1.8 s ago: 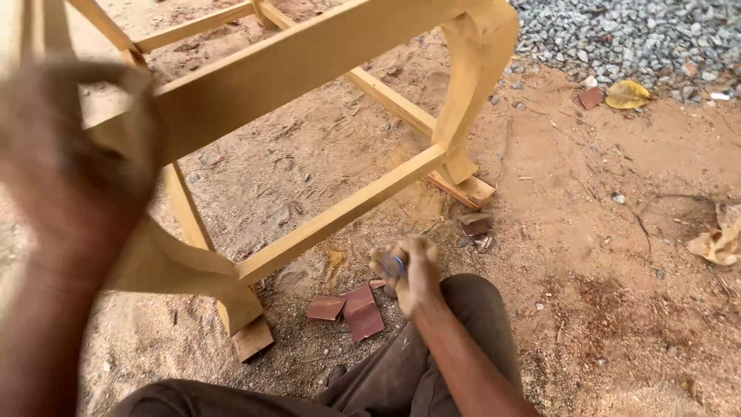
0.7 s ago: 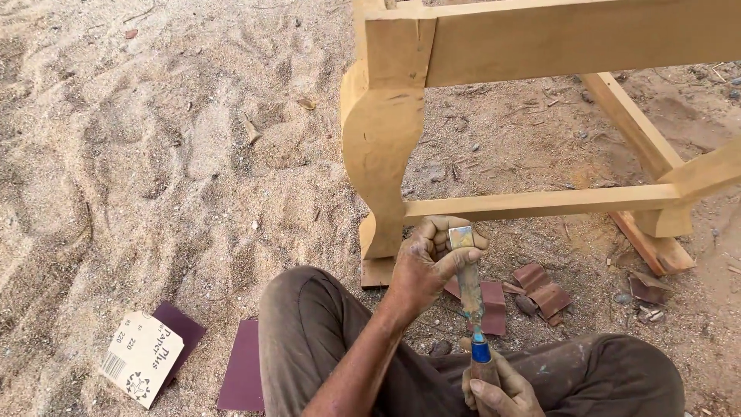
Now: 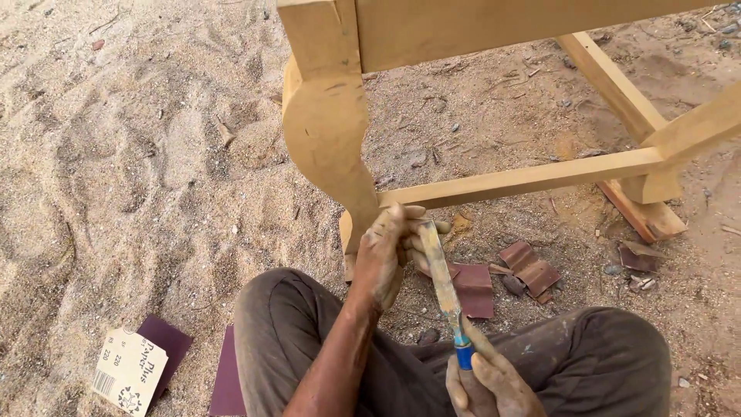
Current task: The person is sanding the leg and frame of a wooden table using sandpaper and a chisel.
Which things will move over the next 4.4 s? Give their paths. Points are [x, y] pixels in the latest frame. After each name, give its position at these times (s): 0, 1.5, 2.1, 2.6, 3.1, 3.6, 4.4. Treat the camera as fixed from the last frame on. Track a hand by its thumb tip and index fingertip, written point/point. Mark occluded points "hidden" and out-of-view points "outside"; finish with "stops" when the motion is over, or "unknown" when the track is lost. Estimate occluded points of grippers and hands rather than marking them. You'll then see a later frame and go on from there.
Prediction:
chisel with wooden handle and blue rings: [463, 347] [416, 287] [406, 297] [415, 294] [416, 294] [417, 294] [423, 281]
left hand: [398, 210]/[420, 215] [400, 235]/[389, 228] [388, 231]/[376, 222] [392, 227]/[382, 220] [392, 225]/[382, 220] [393, 226]/[384, 223] [356, 209]/[353, 205]
right hand: [484, 358]/[460, 317] [412, 256]/[405, 234] [399, 251]/[393, 235] [405, 247]/[397, 227] [407, 247]/[399, 228] [406, 247]/[398, 229] [409, 246]/[402, 222]

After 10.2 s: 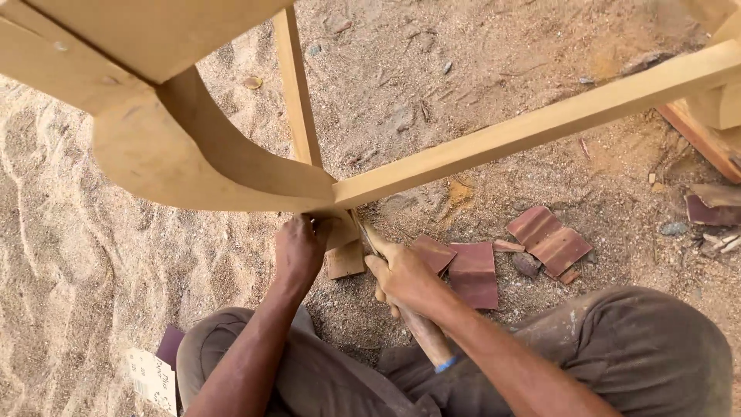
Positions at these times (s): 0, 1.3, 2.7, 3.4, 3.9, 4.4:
chisel with wooden handle and blue rings: [401, 295] [413, 307] [395, 298] [404, 295] [391, 301] [431, 283]
right hand: [367, 260]/[367, 223] [382, 280]/[378, 243] [366, 275]/[364, 237] [372, 272]/[369, 238] [357, 274]/[359, 236] [402, 258]/[400, 245]

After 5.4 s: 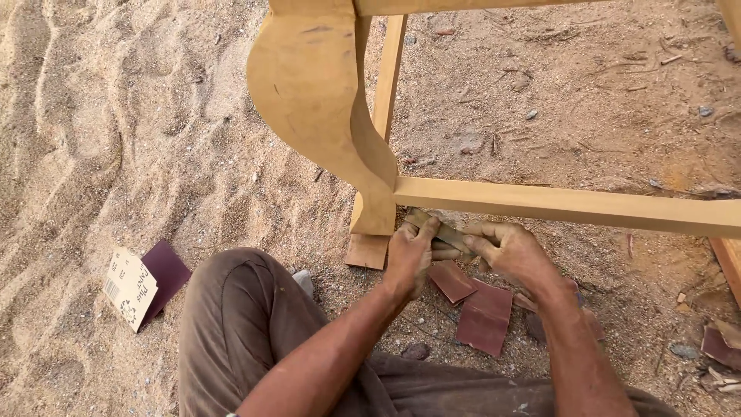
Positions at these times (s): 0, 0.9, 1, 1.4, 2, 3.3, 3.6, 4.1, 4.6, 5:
chisel with wooden handle and blue rings: [500, 256] [516, 233] [516, 231] [514, 225] [502, 219] [519, 228] [518, 224] [508, 227] [506, 233] [509, 227]
left hand: [438, 216]/[443, 225] [449, 220]/[451, 214] [444, 218]/[448, 215] [442, 216]/[447, 213] [431, 219]/[433, 208] [358, 140]/[378, 132] [366, 143]/[374, 124] [363, 145]/[379, 135] stops
right hand: [469, 247]/[466, 239] [594, 239]/[582, 245] [594, 238]/[582, 243] [571, 222]/[581, 224] [556, 215]/[587, 211] [571, 215]/[563, 216] [577, 220]/[587, 226] [570, 210]/[575, 211] [572, 229]/[555, 232] [567, 222]/[577, 222]

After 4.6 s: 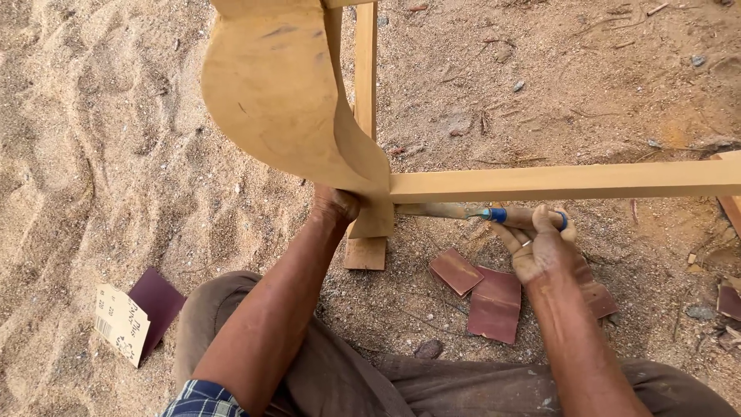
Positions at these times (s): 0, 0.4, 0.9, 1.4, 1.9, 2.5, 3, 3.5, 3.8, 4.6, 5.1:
chisel with wooden handle and blue rings: [486, 214] [488, 207] [485, 204] [491, 202] [493, 201] [497, 201] [563, 194] [579, 205] stops
small folded maroon sandpaper piece: [456, 272] [456, 272] [456, 272] [456, 272] [456, 272] [456, 272] [456, 253] [448, 238] [494, 301] [500, 299] [487, 285]
left hand: [333, 138]/[350, 129] [328, 137]/[347, 127] [343, 182]/[336, 187] [433, 199]/[443, 206] [434, 197]/[444, 204] [442, 204]/[451, 210] [426, 254]/[436, 239] [439, 249]/[440, 245] [476, 321]/[474, 304] [486, 327]/[485, 308] [466, 328]/[480, 304]
right hand: [550, 203]/[534, 207] [545, 197]/[554, 195] [544, 197]/[557, 197] [548, 195]/[561, 195] [550, 193]/[568, 193] [558, 193]/[577, 195] [624, 209]/[661, 213] [696, 335]/[660, 294] [468, 330]/[526, 282] [496, 311]/[501, 284] [535, 312]/[494, 289]

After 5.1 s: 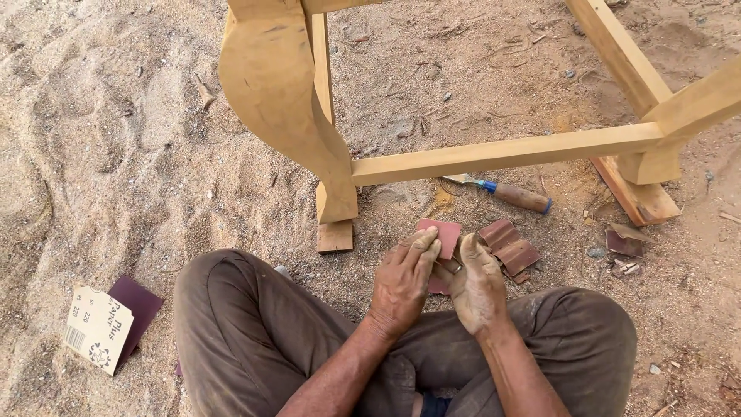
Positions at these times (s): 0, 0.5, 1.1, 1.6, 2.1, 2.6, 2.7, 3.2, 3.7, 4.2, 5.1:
small folded maroon sandpaper piece: [439, 237] [419, 250] [415, 185] hidden hidden hidden hidden hidden hidden hidden hidden
left hand: [426, 263]/[434, 237] [412, 231]/[409, 236] [350, 197]/[325, 187] [360, 192]/[361, 179] [363, 196]/[364, 184] [364, 196]/[366, 182] [367, 196]/[366, 180] [366, 195]/[366, 179] [364, 198]/[364, 181] stops
right hand: [472, 238]/[443, 231] [424, 254]/[421, 244] [412, 190]/[411, 184] [381, 194]/[381, 165] [388, 194]/[389, 170] [384, 191]/[378, 175] [388, 194]/[391, 171] [384, 193]/[380, 179] [383, 200]/[377, 181] stops

